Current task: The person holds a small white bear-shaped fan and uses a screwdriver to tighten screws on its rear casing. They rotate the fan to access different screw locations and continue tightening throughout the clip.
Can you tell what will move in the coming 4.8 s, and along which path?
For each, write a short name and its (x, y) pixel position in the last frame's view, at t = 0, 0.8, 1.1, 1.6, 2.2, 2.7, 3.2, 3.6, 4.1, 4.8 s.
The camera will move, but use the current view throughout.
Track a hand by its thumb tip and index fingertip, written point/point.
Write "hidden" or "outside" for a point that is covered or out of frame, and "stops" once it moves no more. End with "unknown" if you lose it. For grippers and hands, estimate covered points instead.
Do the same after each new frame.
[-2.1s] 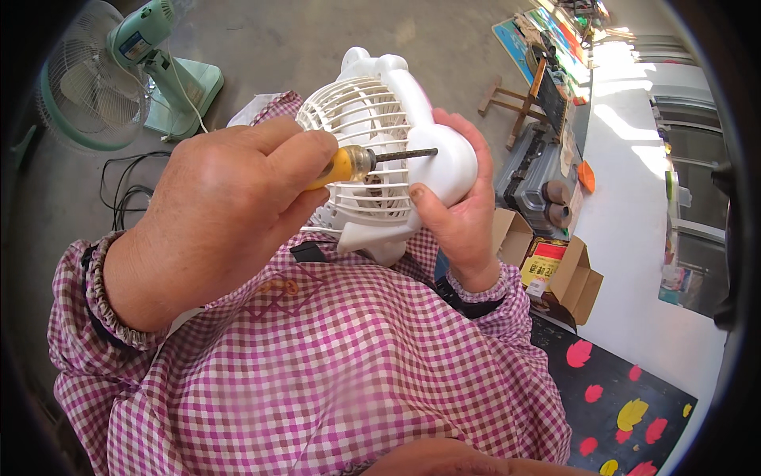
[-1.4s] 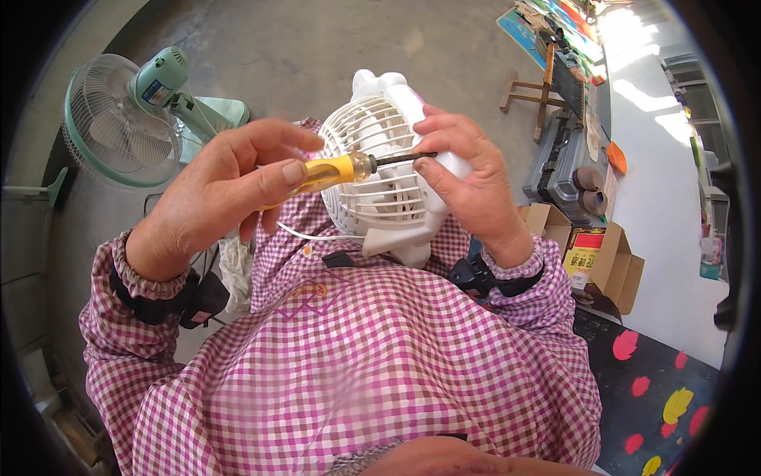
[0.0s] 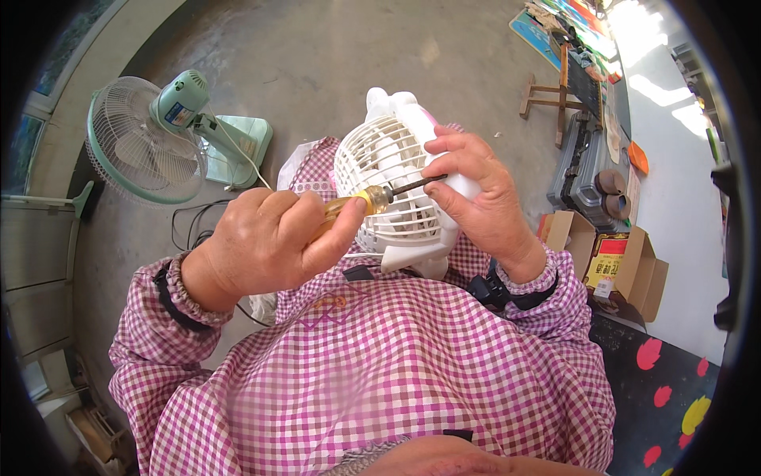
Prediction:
yellow-handled screwdriver: (373, 200) (371, 190) (360, 192) (364, 198) (372, 194) (368, 193) (370, 188) (358, 195) (364, 195) (356, 193)
left hand: (336, 225)/(354, 196) (341, 209)/(352, 170) (326, 196)/(344, 180) (326, 208)/(345, 194) (339, 217)/(354, 187) (337, 216)/(352, 183) (331, 212)/(351, 180) (340, 209)/(352, 187) (334, 222)/(352, 187) (334, 217)/(344, 187)
right hand: (428, 189)/(428, 170) (431, 182)/(431, 165) (426, 186)/(425, 167) (424, 184)/(423, 166) (427, 183)/(427, 164) (429, 184)/(422, 145) (430, 180)/(429, 123) (426, 183)/(426, 125) unknown

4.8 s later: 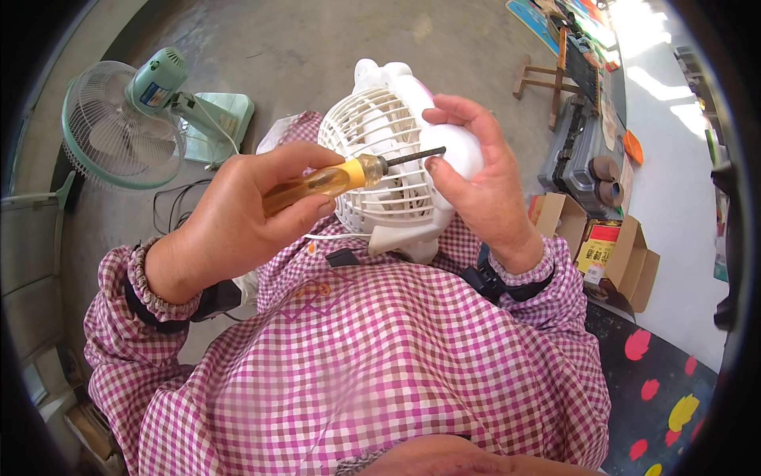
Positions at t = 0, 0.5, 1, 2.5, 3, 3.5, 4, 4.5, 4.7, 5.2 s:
white bear-shaped fan: (388, 154) (389, 152) (387, 154) (373, 177) (369, 169) (361, 171) (368, 174) (365, 171) (368, 168) (346, 174)
yellow-handled screwdriver: (354, 174) (355, 172) (360, 170) (350, 212) (350, 203) (331, 178) (343, 171) (339, 166) (343, 165) (270, 159)
left hand: (326, 203)/(338, 165) (337, 202)/(349, 149) (328, 201)/(348, 159) (323, 240)/(346, 205) (310, 227)/(338, 194) (303, 198)/(329, 168) (322, 191)/(346, 155) (315, 185)/(338, 152) (320, 181)/(346, 151) (247, 176)/(263, 131)
right hand: (436, 164)/(437, 99) (434, 161)/(439, 97) (432, 161)/(432, 100) (426, 204)/(454, 155) (417, 195)/(440, 147) (405, 187)/(412, 134) (409, 183)/(416, 130) (406, 179)/(411, 124) (408, 177)/(415, 123) (400, 180)/(411, 120)

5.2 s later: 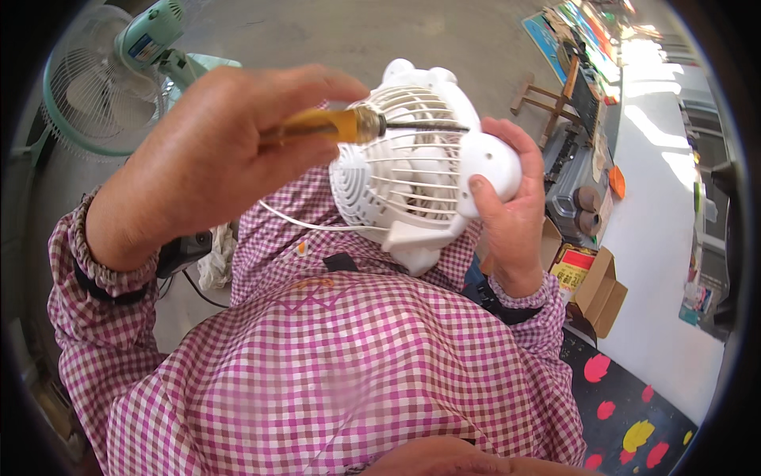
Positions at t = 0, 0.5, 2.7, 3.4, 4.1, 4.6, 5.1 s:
white bear-shaped fan: (413, 164) (368, 191) (450, 180) (433, 183) (431, 177) stops
yellow-handled screwdriver: (357, 125) (101, 164) (214, 114) (196, 178) (199, 183) (201, 189) (194, 189)
left hand: (316, 139)/(358, 87) (112, 162)/(109, 161) (200, 117)/(197, 115) (204, 185)/(197, 184) (211, 185)/(205, 188) stops
right hand: (472, 185)/(498, 126) (487, 256)/(523, 172) (519, 201)/(515, 172) (500, 182)/(490, 170) stops

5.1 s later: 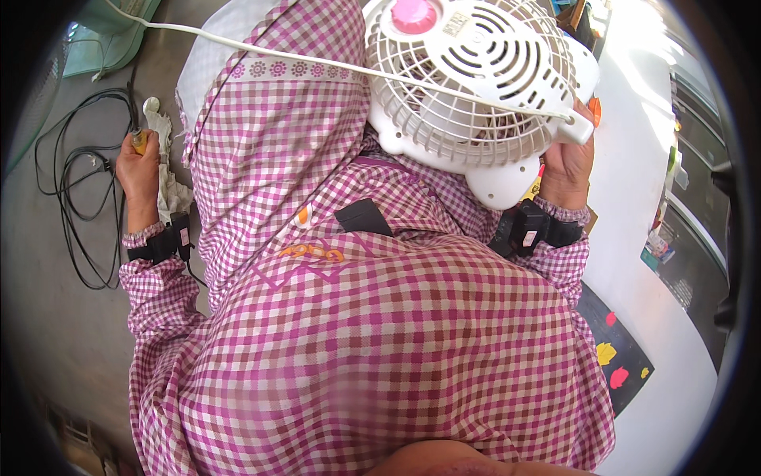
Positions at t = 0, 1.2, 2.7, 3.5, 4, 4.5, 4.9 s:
white bear-shaped fan: (471, 81) (512, 57) (593, 48) stops
yellow-handled screwdriver: (139, 138) outside (652, 125) (623, 114) (628, 109) (612, 107) (639, 122)
left hand: (154, 132)/(154, 134) (670, 112)/(664, 90) (615, 189)/(659, 81) (569, 174)/(636, 65) (571, 160)/(644, 64) (522, 149)/(629, 62) (566, 161)/(664, 72)
right hand: (575, 99)/(560, 76) (615, 112)/(608, 72) (705, 148)/(706, 135) (694, 152)/(697, 131) (695, 148)/(694, 131) (692, 150)/(695, 136) (703, 159)/(702, 132)

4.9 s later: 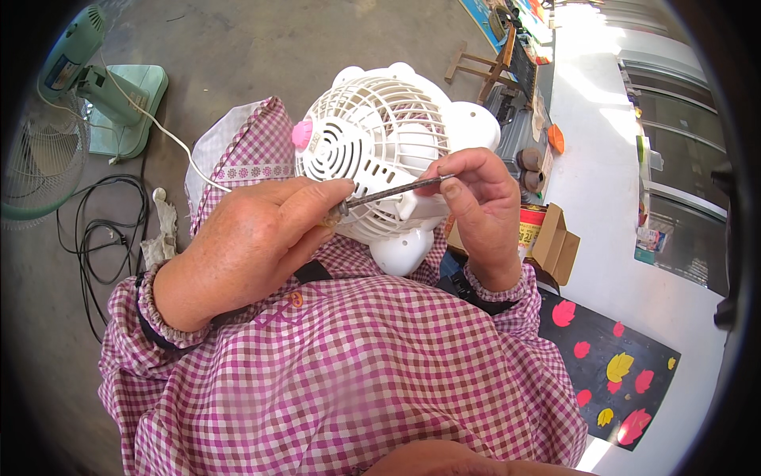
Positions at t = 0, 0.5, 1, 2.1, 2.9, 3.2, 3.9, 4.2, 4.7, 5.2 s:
white bear-shaped fan: (385, 154) (385, 154) (385, 154) (376, 165) (369, 172) (370, 170) (369, 169) stops
yellow-handled screwdriver: (342, 208) (340, 208) (344, 197) (348, 192) (337, 202) (333, 202) (346, 197) (350, 194) (354, 192) (358, 188)
small metal screw: (449, 176) (451, 179) (460, 168) (415, 189) (374, 198) (368, 196) (398, 188) (408, 185) (412, 182) (406, 178)
left hand: (320, 231)/(346, 186) (328, 228)/(342, 180) (322, 224)/(333, 180) (310, 204)/(327, 175) (296, 215)/(308, 191) (302, 216)/(314, 189) (307, 212)/(322, 191) (315, 209)/(330, 187) (323, 206)/(336, 184) (323, 205)/(341, 179)
right hand: (444, 182)/(439, 168) (439, 186)/(435, 172) (445, 187)/(440, 152) (447, 165)/(458, 124) (432, 179)/(442, 144) (435, 178)/(444, 143) (427, 172)/(445, 132) (427, 168)/(445, 129) (427, 167)/(445, 126) (419, 160)/(439, 121)

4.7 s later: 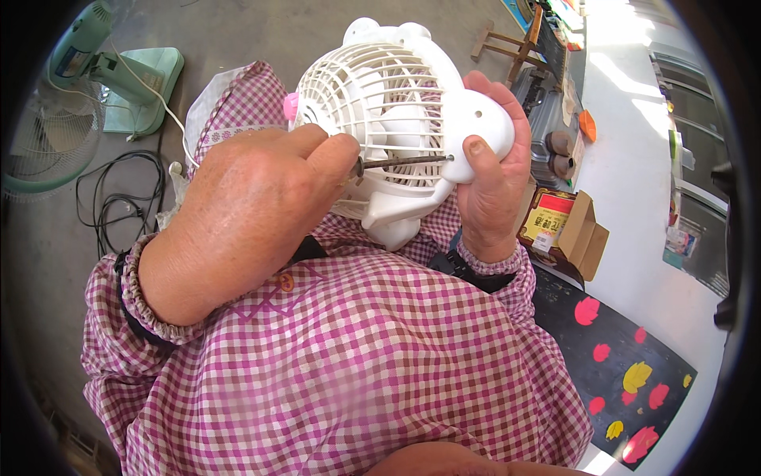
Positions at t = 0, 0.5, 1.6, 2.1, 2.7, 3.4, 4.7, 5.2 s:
white bear-shaped fan: (385, 126) (378, 123) (398, 117) (396, 123) (400, 119) (412, 118) (415, 124) (419, 124)
yellow-handled screwdriver: (363, 165) (368, 160) (370, 132) (374, 142) (363, 145) (379, 146) (354, 153) (363, 155)
left hand: (316, 186)/(336, 154) (316, 185)/(343, 148) (307, 173)/(299, 111) (308, 174)/(334, 124) (326, 169)/(333, 114) (303, 172)/(352, 117) (301, 190)/(330, 140) (306, 182)/(337, 121)
right hand: (468, 135)/(491, 83) (458, 126)/(483, 76) (446, 145)/(461, 131) (443, 151)/(456, 136) (449, 149)/(457, 134) (492, 143)/(504, 71) (490, 114)/(508, 63) (497, 114)/(514, 63)

